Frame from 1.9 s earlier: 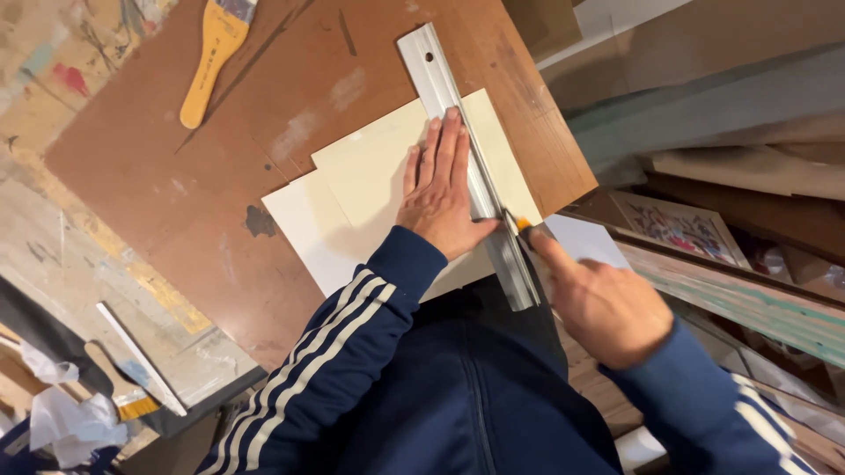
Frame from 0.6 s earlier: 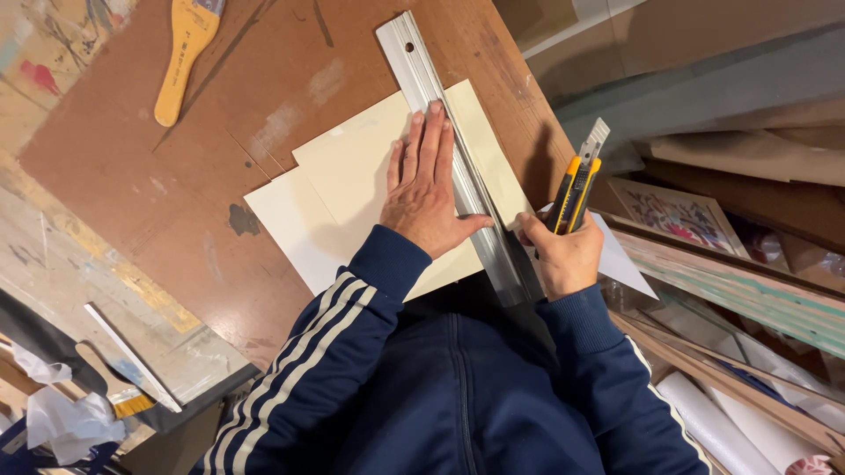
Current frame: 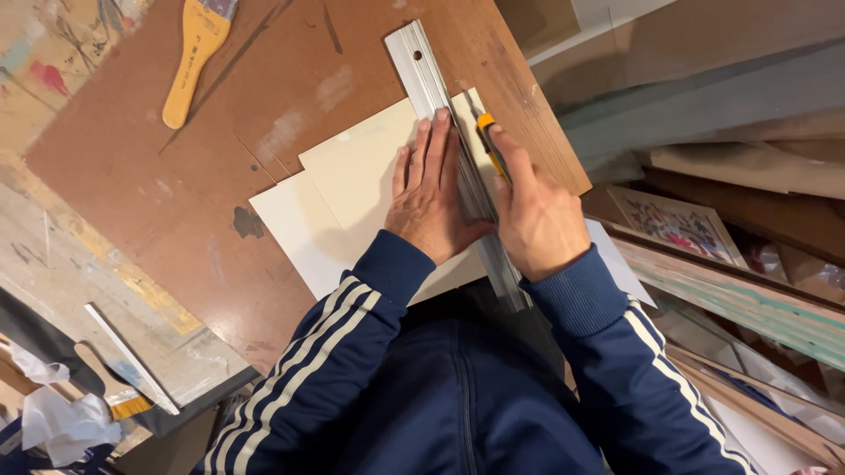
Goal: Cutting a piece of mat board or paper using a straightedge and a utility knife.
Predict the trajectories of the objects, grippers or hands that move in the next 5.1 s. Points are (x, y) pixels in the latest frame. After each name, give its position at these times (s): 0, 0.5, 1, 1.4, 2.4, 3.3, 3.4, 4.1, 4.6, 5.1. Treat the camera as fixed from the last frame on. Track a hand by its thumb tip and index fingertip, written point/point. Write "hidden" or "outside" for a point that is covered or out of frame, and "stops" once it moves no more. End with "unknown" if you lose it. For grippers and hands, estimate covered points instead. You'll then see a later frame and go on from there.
yellow and black utility knife: (490, 137) (466, 123) (485, 172) (574, 221) (565, 189) (468, 129) (469, 129) (574, 222) (590, 193) (628, 214)
narrow cream paper strip: (471, 106) (471, 106) (471, 106) (471, 106) (494, 154) (471, 111) (471, 111) (471, 111) (498, 153) (532, 178)
left hand: (496, 235)/(447, 128) (488, 222)/(449, 128) (493, 229)/(448, 128) (491, 231)/(446, 129) (496, 233)/(448, 127) (486, 214)/(449, 122) (485, 216)/(446, 126) (491, 229)/(444, 126) stops
right hand: (500, 179)/(502, 124) (482, 177)/(472, 119) (508, 226)/(497, 171) (549, 258)/(564, 240) (529, 217)/(553, 212) (485, 180)/(474, 122) (491, 185)/(476, 132) (545, 254)/(575, 237) (538, 213)/(562, 209) (571, 236)/(592, 235)

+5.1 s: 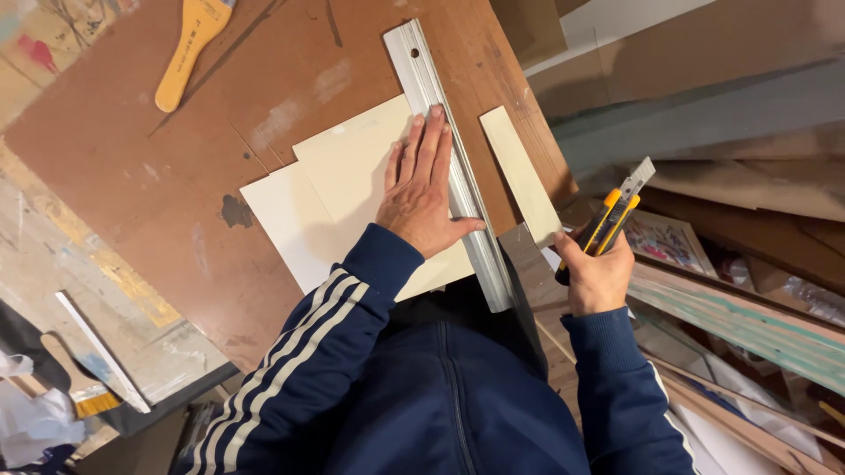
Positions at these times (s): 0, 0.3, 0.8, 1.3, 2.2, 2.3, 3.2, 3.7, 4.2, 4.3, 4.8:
yellow and black utility knife: (611, 218) (622, 217) (500, 214) (310, 273) (141, 272) (181, 298) stops
aluminum straightedge: (456, 166) (444, 157) (444, 157) (444, 157) (465, 162) (467, 162) (78, 161) (93, 182) stops
narrow cream paper strip: (522, 175) (517, 200) (277, 257) (56, 393) (88, 383) stops
overlapping cream paper sheets: (355, 189) (355, 189) (355, 189) (355, 189) (355, 189) (355, 189) (379, 195) stops
left hand: (483, 229)/(442, 125) (478, 239)/(482, 158) (271, 290)/(246, 270) (52, 420)/outside (175, 260)/(141, 241) (202, 259)/(173, 235) (132, 233)/(80, 216) (394, 221)/(379, 167) (419, 206)/(415, 142) stops
right hand: (558, 235)/(578, 235) (564, 248)/(586, 238) (452, 264)/(461, 256) (275, 315)/(295, 306) (497, 290)/(494, 282) (498, 294)/(494, 285) (448, 275)/(456, 268) (485, 248)/(500, 245) (478, 254)/(477, 263) stops

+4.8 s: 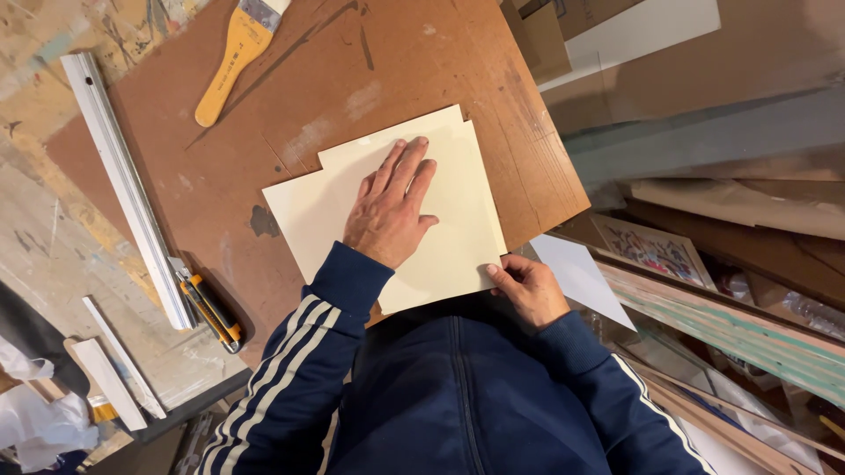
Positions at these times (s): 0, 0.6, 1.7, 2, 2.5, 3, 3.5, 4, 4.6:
overlapping cream paper sheets: (397, 214) (414, 212) (535, 192) (698, 222) (700, 253) (693, 249) (691, 235) (686, 228) (682, 240)
cream rectangular paper pad: hidden hidden (368, 270) (368, 270) (391, 268) (404, 249) (404, 249) (404, 249) (411, 241)
left hand: (435, 225)/(433, 165) (404, 197)/(379, 138) (334, 230)/(311, 196) (320, 257)/(300, 226) (351, 287)/(344, 257) (367, 298)/(366, 273) (410, 364)/(418, 345) (414, 347)/(419, 324) (383, 197)/(399, 164)
right hand: (489, 268)/(487, 276) (502, 265)/(498, 267) (557, 260)/(566, 245) (656, 294)/(662, 276) (663, 317)/(659, 296) (657, 315)/(656, 297) (657, 306)/(658, 292) (658, 299)/(651, 283) (647, 312)/(646, 292)

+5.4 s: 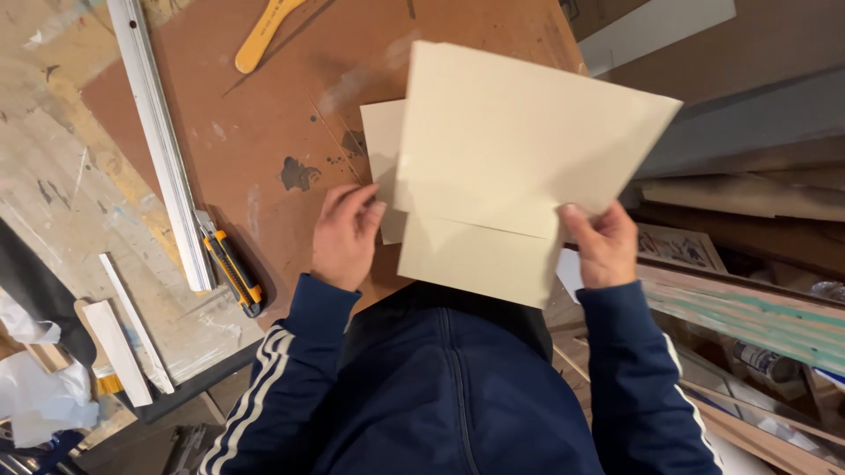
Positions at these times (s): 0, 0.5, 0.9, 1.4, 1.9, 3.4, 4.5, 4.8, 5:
overlapping cream paper sheets: (508, 165) (425, 170) (430, 153) (425, 163) (406, 155) (436, 145) stops
cream rectangular paper pad: (383, 145) (383, 145) (383, 145) (552, 113) (569, 68) stops
left hand: (381, 207)/(373, 187) (366, 205)/(362, 195) (376, 182)/(369, 177) (371, 190)/(358, 186) (351, 186)/(346, 180) (319, 143)/(309, 130) stops
right hand: (571, 207)/(574, 192) (551, 194)/(545, 194) (577, 180)/(572, 179) (571, 161)/(570, 152) (557, 139)/(559, 130) (538, 202)/(531, 216) (526, 202)/(520, 214) (530, 202)/(524, 212) (533, 199)/(527, 211)

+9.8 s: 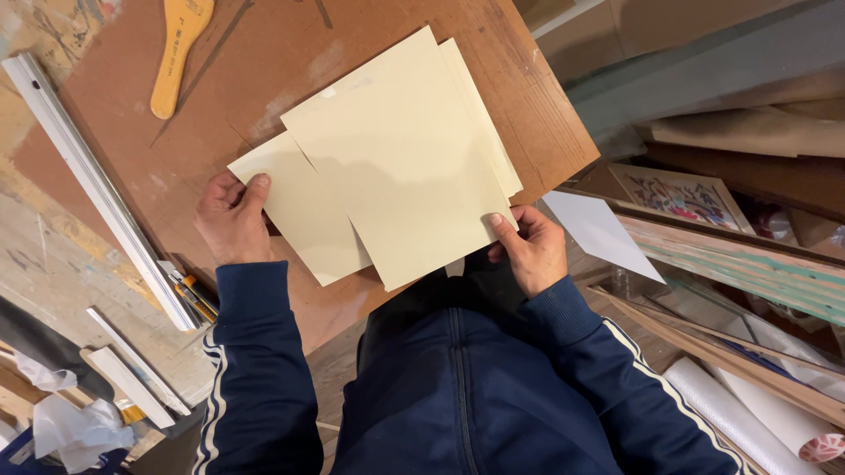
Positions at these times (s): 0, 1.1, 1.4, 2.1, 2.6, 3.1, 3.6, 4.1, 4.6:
left hand: (263, 179)/(248, 167) (253, 188)/(240, 181) (262, 180)/(251, 182) (264, 178)/(251, 176) (265, 179)/(253, 172) (242, 186)/(226, 181) (336, 205)/(336, 188) (346, 205)/(342, 187) (281, 215)/(240, 192)
right hand: (494, 219)/(495, 225) (493, 222)/(491, 221) (493, 221)/(492, 222) (492, 221)/(491, 221) (493, 221)/(493, 220) (495, 219)/(494, 221) (496, 219)/(495, 223) (504, 216)/(504, 225) (512, 214)/(508, 226)

